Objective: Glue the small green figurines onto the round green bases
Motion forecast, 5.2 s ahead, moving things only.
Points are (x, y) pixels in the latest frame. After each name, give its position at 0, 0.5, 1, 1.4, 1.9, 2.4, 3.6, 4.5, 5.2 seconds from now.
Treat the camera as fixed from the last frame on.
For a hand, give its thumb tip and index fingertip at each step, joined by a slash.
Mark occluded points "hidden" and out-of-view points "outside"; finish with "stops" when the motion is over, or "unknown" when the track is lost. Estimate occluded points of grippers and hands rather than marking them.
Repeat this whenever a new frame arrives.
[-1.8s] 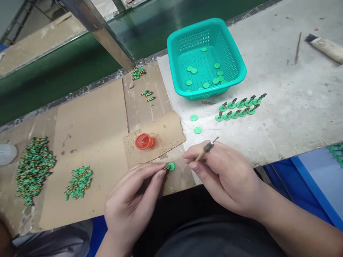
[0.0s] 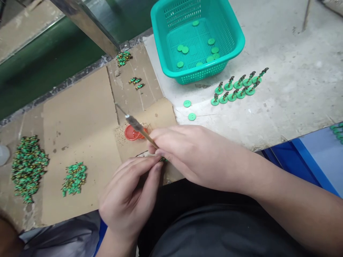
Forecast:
wooden-handled glue brush: (145, 133) (149, 130) (161, 139) (155, 150) (167, 144) (209, 134) (325, 184) outside (286, 200)
small green figurine: (162, 160) (163, 157) (163, 159) (163, 159) (164, 160) (140, 187) (248, 96) (237, 102) (233, 109)
round green base: (165, 160) (166, 157) (166, 159) (166, 159) (166, 159) (152, 189) (245, 101) (231, 107) (230, 111)
left hand: (157, 167)/(161, 163) (157, 168)/(162, 163) (157, 168)/(162, 163) (157, 168)/(161, 163) (157, 165)/(162, 163) (130, 190)/(136, 187) (251, 89)/(249, 98) (236, 97)/(232, 102) (201, 144)/(203, 142)
right hand: (161, 150)/(156, 164) (162, 146)/(154, 159) (165, 155)/(153, 167) (168, 157)/(153, 171) (167, 157)/(158, 167) (187, 149)/(183, 156) (291, 184)/(291, 194) (313, 205)/(311, 218) (277, 201)/(280, 190)

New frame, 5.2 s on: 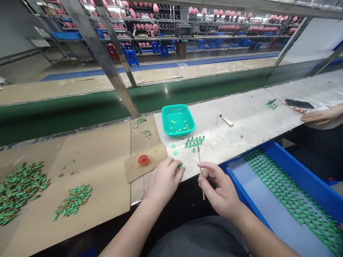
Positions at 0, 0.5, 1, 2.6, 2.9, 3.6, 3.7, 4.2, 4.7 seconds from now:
wooden-handled glue brush: (201, 173) (196, 183) (168, 150) hidden (152, 177) (159, 185) (159, 185) (158, 184) (159, 171)
round green base: (181, 166) (159, 180) (157, 179) hidden (160, 180) stops
left hand: (180, 168)/(182, 168) (153, 185)/(158, 182) (154, 190)/(157, 182) unknown
right hand: (201, 178)/(197, 168) (189, 180)/(189, 183) (158, 157)/(153, 158) unknown

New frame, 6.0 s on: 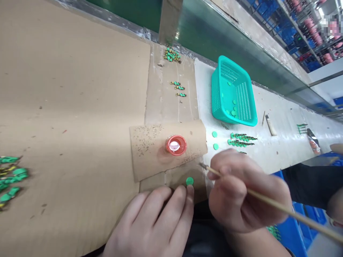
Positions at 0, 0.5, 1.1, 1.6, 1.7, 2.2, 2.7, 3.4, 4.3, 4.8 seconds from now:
wooden-handled glue brush: (265, 201) (230, 222) (229, 218) (262, 213) (266, 209) (216, 196) (217, 194) (217, 198) (219, 201) (216, 199)
left hand: (182, 206)/(188, 196) (184, 209)/(190, 195) (179, 212)/(188, 202) (179, 205)/(188, 198) (181, 203)/(189, 196) (193, 208)/(195, 197) (160, 200)/(165, 189) (102, 198)/(119, 168) unknown
right hand: (224, 179)/(212, 183) (218, 208)/(205, 206) (213, 204)/(202, 207) (184, 206)/(186, 195) (189, 205)/(190, 192) (208, 188)/(201, 188) (202, 190)/(202, 192) (203, 205)/(200, 195) (206, 212)/(201, 194) (204, 202)/(201, 194)

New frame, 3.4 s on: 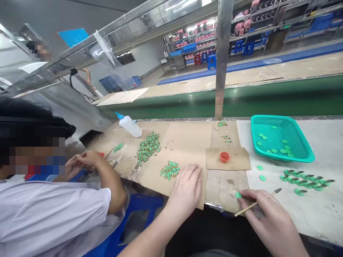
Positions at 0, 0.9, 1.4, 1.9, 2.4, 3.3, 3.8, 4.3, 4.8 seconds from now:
wooden-handled glue brush: (256, 203) (257, 205) (256, 205) (259, 205) (270, 229) (285, 231) (274, 213) (277, 192) (279, 184)
small green figurine: hidden hidden hidden hidden (232, 196) (255, 206) (245, 193) (239, 185) (240, 186)
left hand: (197, 178)/(201, 169) (156, 143)/(152, 141) (163, 145)/(160, 143) (165, 140)/(162, 141) (237, 197)/(230, 193) (254, 204)/(242, 209) (248, 195)/(238, 190) (243, 185)/(233, 185) (240, 186)/(237, 187)
right hand: (243, 201)/(243, 198) (243, 203)/(244, 198) (243, 200)/(244, 198) (245, 199)/(244, 199) (251, 215)/(251, 216) (262, 213)/(262, 213) (265, 215)/(262, 196) (278, 193)/(268, 188) (269, 187)/(272, 188)

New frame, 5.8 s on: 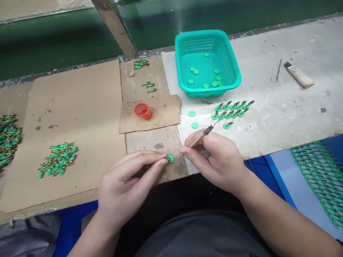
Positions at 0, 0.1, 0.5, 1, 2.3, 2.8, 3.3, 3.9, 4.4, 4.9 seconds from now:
wooden-handled glue brush: (200, 138) (200, 139) (193, 143) (195, 135) (187, 135) (179, 140) (168, 140) (187, 140) (179, 156) (177, 148)
right hand: (182, 148)/(189, 158) (182, 149)/(190, 157) (180, 152)/(188, 161) (191, 146)/(183, 151) (183, 146)/(177, 151) (177, 152)/(171, 159) (176, 150)/(167, 160) (183, 152)/(174, 158) (178, 163)/(168, 168) (177, 158)/(172, 167)

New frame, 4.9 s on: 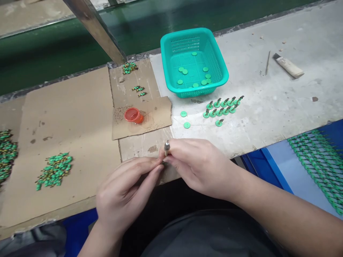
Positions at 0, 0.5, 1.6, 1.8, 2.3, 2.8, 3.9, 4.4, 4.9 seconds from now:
wooden-handled glue brush: (167, 151) (197, 140) (183, 154) (207, 178) (262, 189) (248, 181) (192, 197) (207, 166) (188, 140)
round green base: (164, 161) (164, 161) (149, 174) (182, 151) (231, 118) (223, 125) stops
small green figurine: (161, 161) (161, 161) (141, 166) (177, 148) (229, 114) (225, 122) stops
left hand: (157, 169)/(163, 168) (155, 164)/(159, 163) (135, 174)/(142, 166) (175, 151)/(167, 150) (227, 111)/(229, 116) (236, 202)/(217, 206) outside unknown
right hand: (168, 160)/(163, 170) (188, 147)/(183, 150) (179, 160)/(176, 165) (201, 183)/(194, 188) (255, 195)/(244, 201) (244, 199)/(238, 200) (174, 186)/(175, 194) (184, 145)/(174, 144) (181, 135)/(176, 143)

